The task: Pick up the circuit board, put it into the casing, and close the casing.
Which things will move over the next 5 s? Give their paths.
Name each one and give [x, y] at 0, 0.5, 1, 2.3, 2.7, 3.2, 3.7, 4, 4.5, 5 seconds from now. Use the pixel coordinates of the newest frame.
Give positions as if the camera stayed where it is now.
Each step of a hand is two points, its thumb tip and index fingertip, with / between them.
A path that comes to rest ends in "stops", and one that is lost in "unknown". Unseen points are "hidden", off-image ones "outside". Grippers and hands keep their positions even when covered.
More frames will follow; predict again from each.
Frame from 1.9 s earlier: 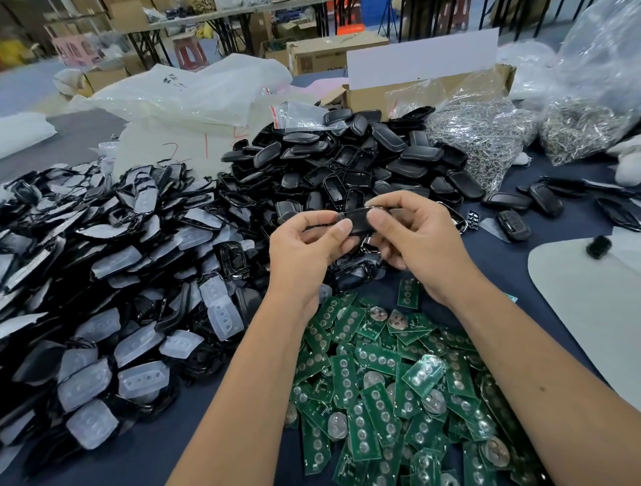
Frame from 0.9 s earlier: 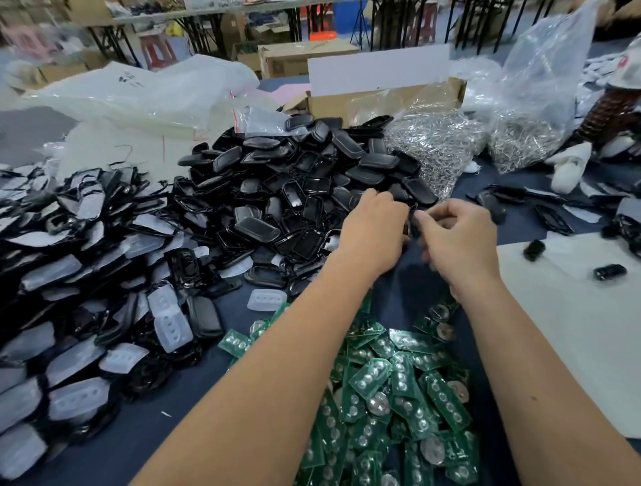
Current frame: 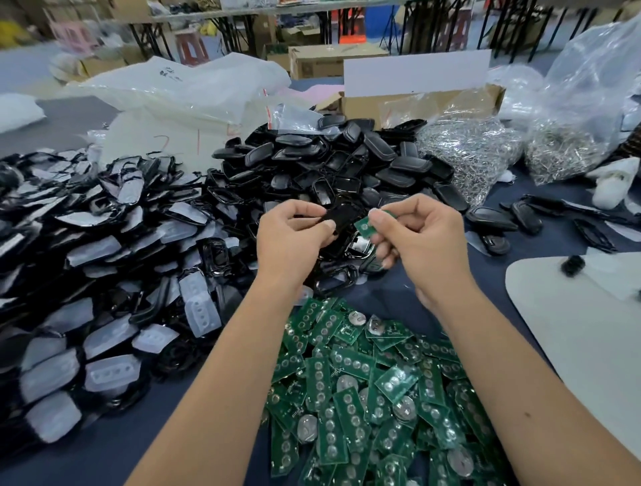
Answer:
black casing shell: [339, 217] [325, 242] [327, 244] [296, 215] [151, 214] [162, 212] [332, 266] stops
green circuit board: [366, 226] [341, 233] [338, 239] [311, 214] [166, 216] [173, 214] [333, 266] stops
black casing cover with button pad: hidden hidden hidden hidden hidden [221, 249] [353, 232] [354, 245] [353, 231] [354, 231]
left hand: [328, 227]/[322, 216] [318, 239]/[326, 236] [318, 236]/[326, 232] [308, 218]/[301, 215] [154, 202]/[157, 202] [162, 200]/[168, 198] [323, 218]/[328, 216] [334, 232]/[337, 231] [338, 237]/[333, 230] [339, 243]/[346, 239]
right hand: [373, 214]/[379, 219] [347, 219]/[360, 227] [338, 225]/[358, 233] [327, 209]/[341, 215] [230, 270]/[210, 280] [218, 251]/[231, 259] [353, 219]/[353, 214] [355, 217]/[366, 213] [366, 218]/[372, 209] [367, 228]/[369, 213]

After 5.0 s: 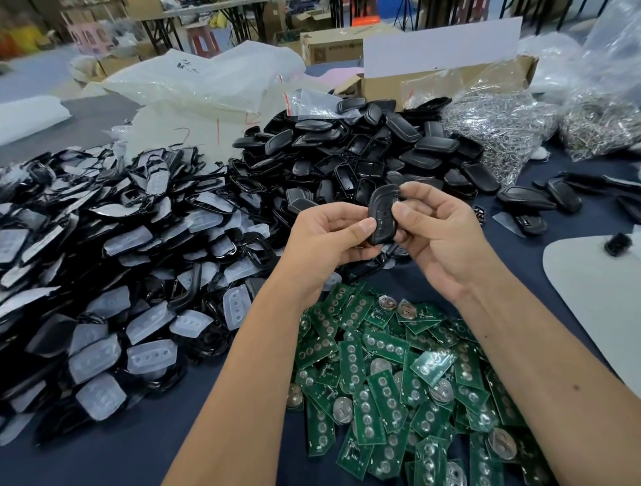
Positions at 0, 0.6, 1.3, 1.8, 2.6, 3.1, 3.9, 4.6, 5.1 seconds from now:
black casing shell: [365, 248] [365, 248] [365, 248] [352, 223] [344, 218] [348, 218] [379, 222] [377, 228] [380, 236]
green circuit board: [365, 248] [365, 248] [365, 248] [352, 224] [344, 218] [348, 218] hidden hidden hidden
black casing cover with button pad: [383, 213] [373, 208] [393, 204] [396, 204] [375, 219] [378, 219] [388, 210] [378, 224] [383, 229]
left hand: [368, 226]/[374, 222] [357, 221]/[364, 222] [368, 211]/[348, 199] [357, 229]/[351, 214] [341, 224]/[346, 219] [345, 222]/[346, 219] [375, 224]/[378, 213] [367, 244]/[368, 221] [373, 247]/[369, 222]
right hand: [398, 210]/[399, 194] [379, 215]/[391, 191] [401, 193]/[399, 185] [404, 195]/[395, 187] [385, 214]/[377, 200] [385, 212]/[378, 200] [386, 212]/[388, 207] [380, 233]/[377, 207] [377, 241]/[379, 226]

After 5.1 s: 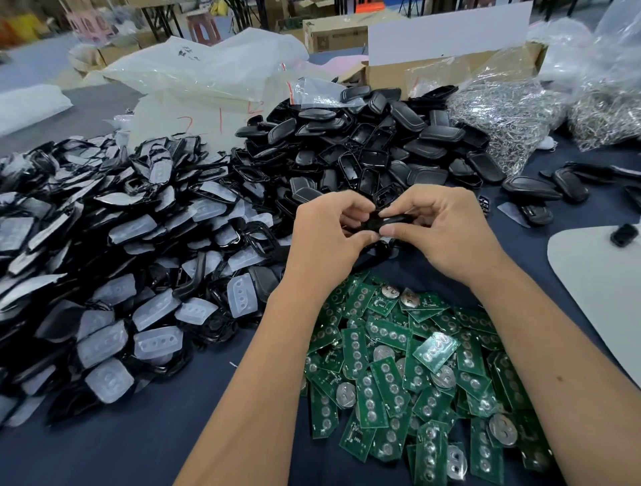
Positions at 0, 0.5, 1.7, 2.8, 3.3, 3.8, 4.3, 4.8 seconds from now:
black casing shell: [385, 224] [383, 229] [359, 223] [370, 219] [377, 228] [384, 221] [463, 206] [502, 198]
black casing cover with button pad: [387, 219] [385, 224] [359, 217] [371, 212] [377, 224] [384, 216] [466, 202] [505, 194]
left hand: [376, 237]/[373, 212] [374, 247]/[363, 220] [380, 246]/[356, 221] [370, 226]/[353, 208] [385, 241]/[365, 224] [384, 230]/[373, 213] [456, 203]/[442, 194] [486, 221]/[489, 213]
right hand: [381, 231]/[383, 216] [376, 239]/[377, 226] [375, 223]/[377, 220] [381, 204]/[389, 217] [381, 205]/[360, 227] [390, 194]/[381, 212] [483, 179]/[474, 195] [560, 176]/[547, 176]

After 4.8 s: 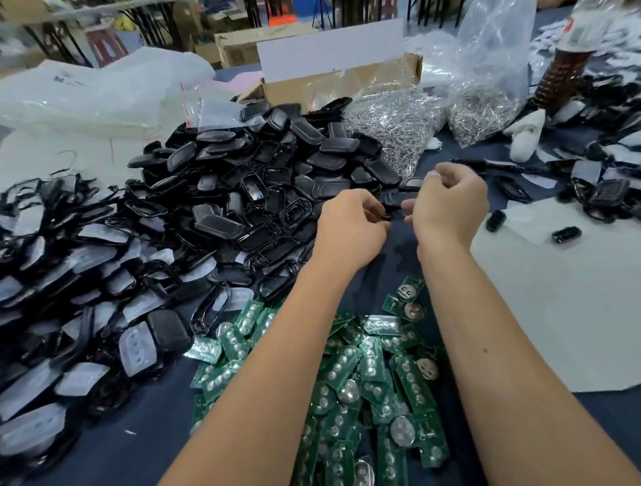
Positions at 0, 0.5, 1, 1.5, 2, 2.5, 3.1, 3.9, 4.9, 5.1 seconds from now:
black casing shell: hidden [345, 193] [327, 195] [211, 243] [204, 255] [220, 254] [217, 255] [218, 252] [215, 242] [202, 241]
green circuit board: [410, 290] [411, 291] [354, 247] [230, 230] [237, 240] [240, 231] [237, 242] [232, 241] [228, 243] [213, 241]
left hand: [384, 225]/[384, 218] [327, 215]/[340, 183] [315, 190]/[318, 187] [239, 234]/[243, 227] [242, 237]/[246, 235] [240, 246]/[244, 226] [236, 243]/[246, 230] [245, 242]/[246, 235] [246, 241]/[244, 227] [237, 232]/[233, 222]
right hand: [436, 176]/[428, 176] [391, 283]/[415, 268] [344, 241]/[358, 233] [244, 236]/[257, 229] [243, 233]/[251, 234] [264, 222]/[266, 212] [260, 222]/[272, 224] [252, 234]/[269, 230] [253, 233]/[261, 223] [252, 228]/[252, 221]

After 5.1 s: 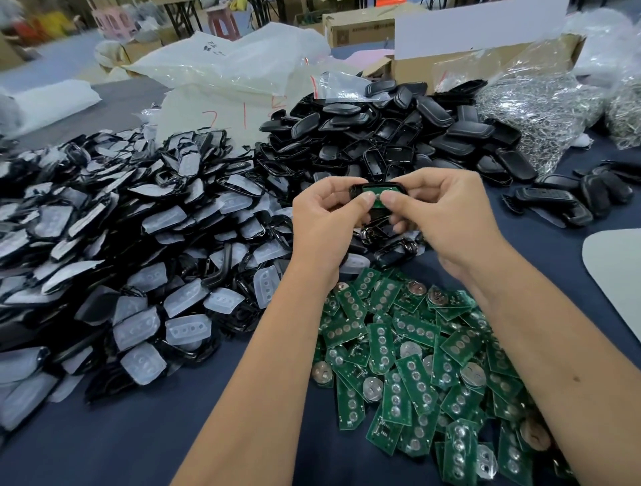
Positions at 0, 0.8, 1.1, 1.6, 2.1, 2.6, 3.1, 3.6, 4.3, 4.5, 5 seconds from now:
black casing shell: [378, 194] [154, 201] [163, 198] [368, 217] [389, 242] [389, 242] [389, 242] [389, 242] [389, 242] [394, 232] [365, 212]
green circuit board: [379, 197] [155, 200] [164, 198] [374, 222] [388, 243] [388, 243] [388, 243] [388, 243] [388, 243] [393, 234] [364, 212]
black casing cover with button pad: hidden hidden [207, 266] [404, 197] [404, 202] [411, 196] [411, 197] [400, 189] [421, 188] [424, 185] [399, 204]
left hand: [366, 200]/[366, 189] [149, 191]/[153, 191] [159, 187]/[160, 187] [380, 209]/[377, 199] [381, 209]/[383, 209] [399, 211]/[397, 204] [400, 211]/[404, 211] [390, 212]/[386, 214] [390, 218]/[364, 203] [393, 227]/[371, 229] [356, 216]/[347, 207]
right hand: [383, 198]/[385, 191] [189, 306]/[195, 291] [217, 269]/[231, 279] [416, 181]/[397, 181] [417, 184]/[416, 170] [421, 191]/[422, 173] [425, 192]/[427, 181] [396, 194]/[408, 184] [434, 181]/[424, 171] [438, 178]/[426, 167] [415, 198]/[402, 185]

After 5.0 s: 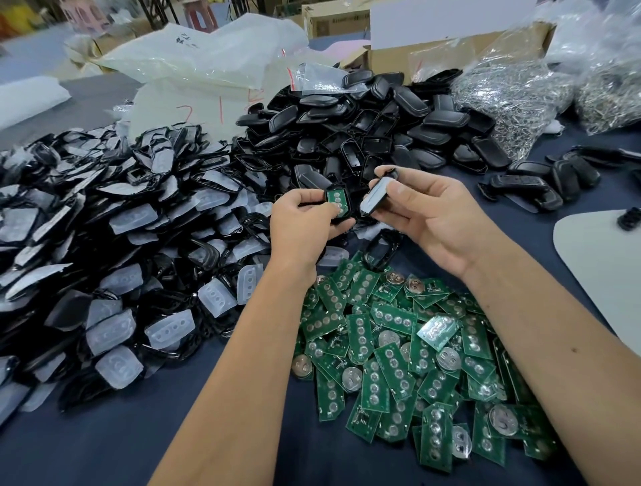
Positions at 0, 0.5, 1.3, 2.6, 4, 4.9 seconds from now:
black casing shell: [338, 202] [343, 201] [381, 199] [388, 207] [372, 184] [551, 163]
black casing cover with button pad: [377, 194] [371, 203] [386, 189] [388, 207] [368, 184] [522, 169]
left hand: [335, 208]/[327, 199] [342, 210]/[337, 203] [372, 203]/[380, 202] [374, 228]/[370, 204] [380, 212]/[366, 201] [490, 189]/[490, 192]
right hand: [392, 188]/[379, 176] [380, 196]/[373, 187] [377, 195]/[384, 188] [371, 222]/[376, 210] [384, 183]/[388, 202] [498, 152]/[516, 158]

